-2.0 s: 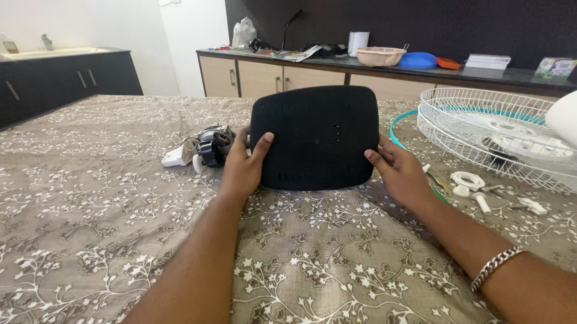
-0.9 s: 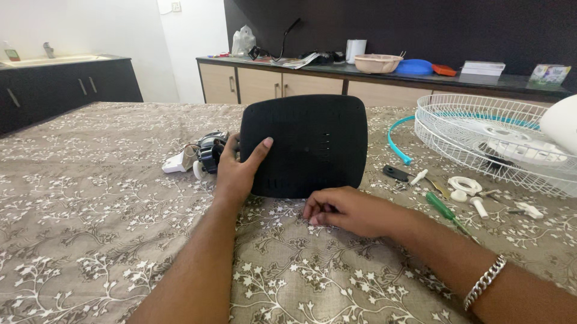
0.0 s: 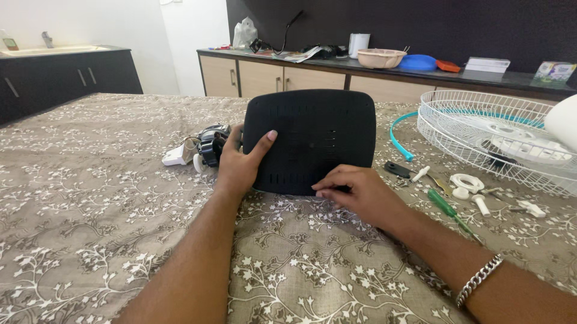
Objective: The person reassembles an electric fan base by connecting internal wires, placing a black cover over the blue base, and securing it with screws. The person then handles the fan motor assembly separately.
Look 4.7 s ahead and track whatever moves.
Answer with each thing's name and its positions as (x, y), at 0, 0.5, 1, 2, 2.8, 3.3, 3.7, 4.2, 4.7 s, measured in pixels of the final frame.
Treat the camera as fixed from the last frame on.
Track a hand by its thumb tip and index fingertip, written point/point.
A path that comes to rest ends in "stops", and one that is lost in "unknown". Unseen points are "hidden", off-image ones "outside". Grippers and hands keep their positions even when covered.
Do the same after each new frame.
green-handled screwdriver: (453, 214) (453, 214) (453, 214) (453, 214) (453, 214) (453, 214) (453, 214) (454, 211) (445, 67)
left hand: (273, 134)/(255, 128) (270, 132)/(258, 126) (245, 120)/(247, 118) (284, 100)/(257, 81) (357, 129)/(343, 89) (357, 127)/(341, 95) (363, 123)/(341, 90) (364, 113)/(359, 85) (361, 104)/(360, 95)
right hand: (323, 195)/(315, 187) (328, 193)/(321, 190) (337, 178)/(329, 172) (370, 107)/(371, 105) (374, 104)/(369, 105) (364, 99)/(366, 102) (388, 125)/(395, 137) (432, 204)/(444, 199) (436, 74)/(437, 65)

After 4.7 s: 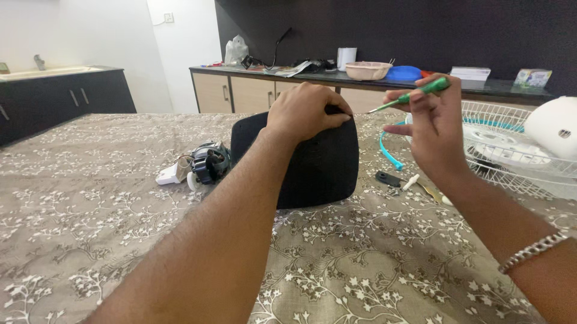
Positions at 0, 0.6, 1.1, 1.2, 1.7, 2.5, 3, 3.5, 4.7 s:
green-handled screwdriver: (408, 97) (371, 117) (368, 116) (365, 118) (353, 121) hidden hidden hidden (351, 120)
right hand: (413, 93)/(414, 85) (371, 121)/(383, 108) (367, 121)/(382, 107) (361, 123)/(377, 111) (355, 128)/(358, 96) (351, 128)/(345, 111) (352, 131)/(345, 113) (355, 129)/(348, 108) (362, 129)/(360, 122)

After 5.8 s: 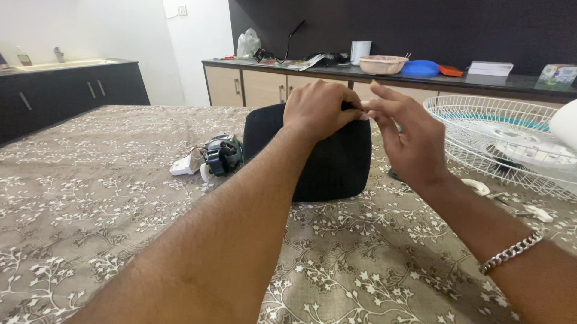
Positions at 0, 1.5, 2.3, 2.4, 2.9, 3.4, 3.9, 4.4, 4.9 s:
green-handled screwdriver: hidden (373, 108) (375, 110) (376, 110) (377, 111) (385, 107) (405, 151) (410, 209) (414, 215)
left hand: (365, 117)/(359, 107) (366, 116)/(357, 93) (363, 116)/(352, 106) (363, 118)/(354, 106) (363, 117)/(359, 108) (365, 118)/(360, 109) (354, 132)/(361, 105) (273, 146)/(236, 145) (287, 168)/(261, 153)
right hand: (372, 115)/(369, 102) (381, 117)/(377, 93) (367, 127)/(354, 111) (365, 125)/(356, 111) (381, 119)/(378, 88) (376, 111)/(392, 98) (368, 130)/(394, 151) (376, 208)/(397, 196) (342, 224)/(340, 219)

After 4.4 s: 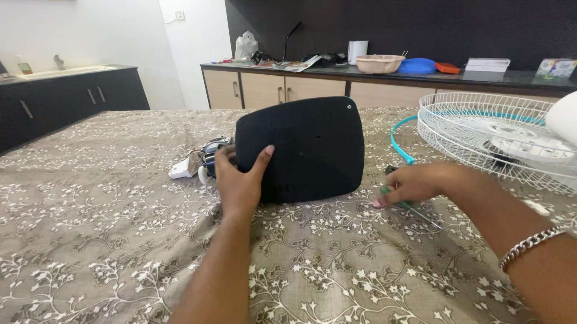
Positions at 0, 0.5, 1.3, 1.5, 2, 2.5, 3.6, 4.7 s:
fan base with black cover: (300, 149) (308, 151) (310, 149) (311, 138) (298, 102) (320, 113) (321, 112) (317, 108)
small silver screw: (349, 106) (360, 113) (361, 111) (353, 89) (295, 40) (333, 55) (332, 51) (321, 43)
left hand: (270, 148)/(234, 149) (284, 170)/(259, 155) (275, 154)/(261, 147) (275, 149)/(264, 146) (273, 131)/(264, 136) (296, 140)/(276, 144) (291, 138)/(284, 135) (284, 140)/(281, 140)
right hand: (375, 207)/(396, 194) (340, 223)/(338, 218) (327, 213)/(322, 208) (317, 197)/(312, 194) (316, 169)/(310, 169) (329, 172)/(322, 171) (321, 175)/(319, 172) (317, 183)/(313, 171)

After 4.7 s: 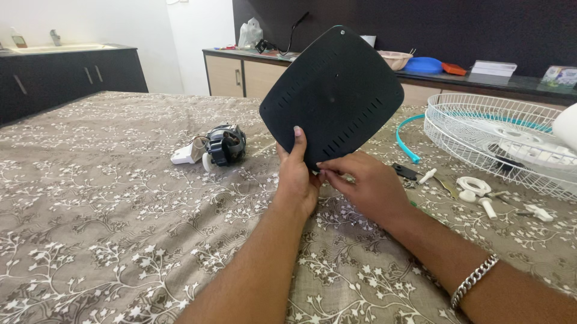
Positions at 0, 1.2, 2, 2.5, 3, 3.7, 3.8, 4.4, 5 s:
fan base with black cover: (332, 99) (283, 91) (280, 92) (340, 104) (351, 114) (346, 112) (346, 112) (343, 109) (340, 108)
green-handled screwdriver: (413, 204) (413, 204) (398, 127) (365, 151) (358, 158) (349, 167) (349, 167) (334, 166) hidden
small silver screw: (343, 31) (257, 30) (248, 37) (360, 41) (388, 61) (380, 57) (380, 57) (375, 54) (371, 52)
small silver screw: (315, 172) (304, 151) (305, 149) (323, 169) (324, 175) (322, 172) (322, 172) (319, 171) hidden
left hand: (296, 129)/(291, 129) (269, 136)/(282, 133) (281, 129)/(282, 135) (319, 140)/(300, 138) (324, 144)/(300, 136) (320, 140)/(298, 134) (321, 140)/(300, 134) (316, 138)/(302, 135) (313, 137)/(294, 136)
right hand: (327, 175)/(324, 163) (374, 177)/(389, 176) (400, 120)/(393, 127) (364, 153)/(369, 143) (351, 163)/(362, 153) (346, 172)/(357, 158) (346, 172)/(356, 158) (343, 173)/(338, 141) (325, 183)/(317, 164)

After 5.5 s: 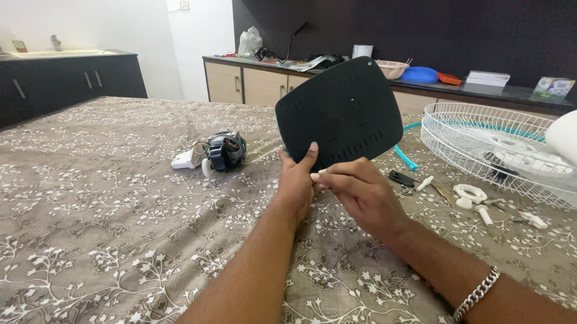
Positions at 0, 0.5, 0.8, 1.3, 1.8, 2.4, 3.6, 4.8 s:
fan base with black cover: (339, 115) (339, 117) (340, 118) (342, 117) (341, 117) (344, 120) (342, 124) (340, 133)
green-handled screwdriver: hidden hidden (329, 175) (322, 177) (325, 176) (323, 177) (318, 180) (393, 208)
small silver screw: (370, 63) (370, 66) (371, 66) (375, 68) (375, 67) (381, 72) (382, 79) (393, 113)
small silver screw: hidden hidden (314, 177) (315, 177) (314, 177) hidden (314, 180) (291, 155)
left hand: (312, 143)/(295, 140) (312, 142)/(296, 140) (313, 144)/(297, 143) (315, 145)/(300, 142) (313, 145)/(296, 141) (317, 145)/(300, 139) (315, 146)/(296, 140) (314, 154)/(306, 149)
right hand: (326, 188)/(316, 174) (321, 193)/(314, 178) (334, 185)/(329, 154) (329, 187)/(320, 162) (335, 185)/(327, 156) (337, 188)/(322, 163) (333, 185)/(328, 178) (367, 184)/(370, 186)

